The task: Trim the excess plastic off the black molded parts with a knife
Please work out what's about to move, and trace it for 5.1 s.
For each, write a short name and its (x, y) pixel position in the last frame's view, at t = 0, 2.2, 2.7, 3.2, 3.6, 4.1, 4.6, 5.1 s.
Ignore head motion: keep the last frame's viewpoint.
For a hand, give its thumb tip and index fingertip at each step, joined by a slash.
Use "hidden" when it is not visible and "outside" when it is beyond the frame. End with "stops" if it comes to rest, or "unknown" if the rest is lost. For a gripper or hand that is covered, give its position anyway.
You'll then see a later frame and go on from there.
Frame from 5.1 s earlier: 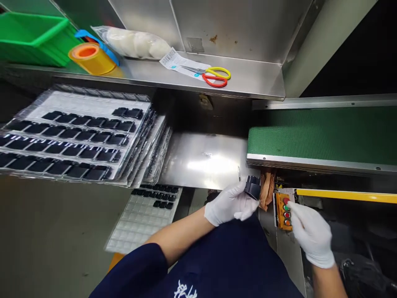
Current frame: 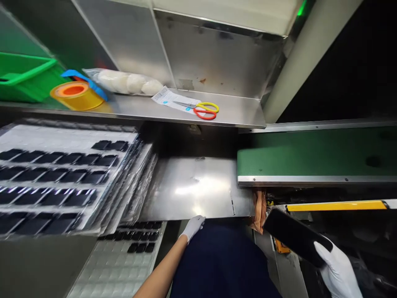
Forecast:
smartphone: hidden (285, 194) (285, 194) (279, 195) (245, 200) (242, 201) stops

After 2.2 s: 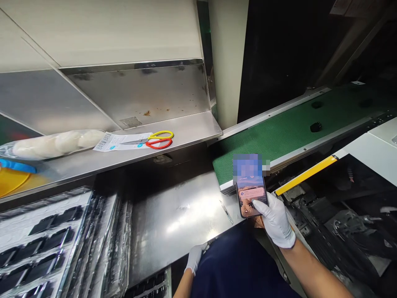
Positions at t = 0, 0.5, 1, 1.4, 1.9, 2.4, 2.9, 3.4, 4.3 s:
smartphone: (250, 186) (250, 187) (246, 189) (218, 209) (214, 212) (214, 213) (215, 214) (216, 213) (217, 211)
right hand: (252, 200)/(249, 193) (251, 199)/(248, 193) (248, 202)/(244, 195) (222, 224)/(218, 213) (221, 222)/(213, 220) (221, 222)/(216, 227) (223, 222)/(217, 226) (223, 219)/(216, 222) (224, 215)/(217, 221)

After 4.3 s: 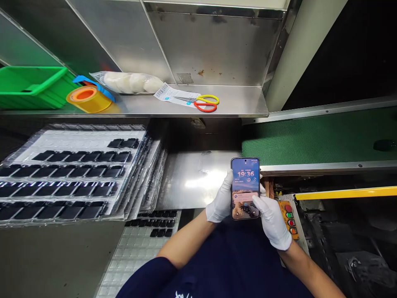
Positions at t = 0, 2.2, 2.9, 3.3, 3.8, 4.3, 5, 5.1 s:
smartphone: (246, 189) (236, 190) (236, 193) stops
left hand: (233, 167)/(260, 179) (220, 165)/(248, 180) (222, 167)/(250, 178) (221, 168)/(248, 180) (221, 169)/(247, 180) stops

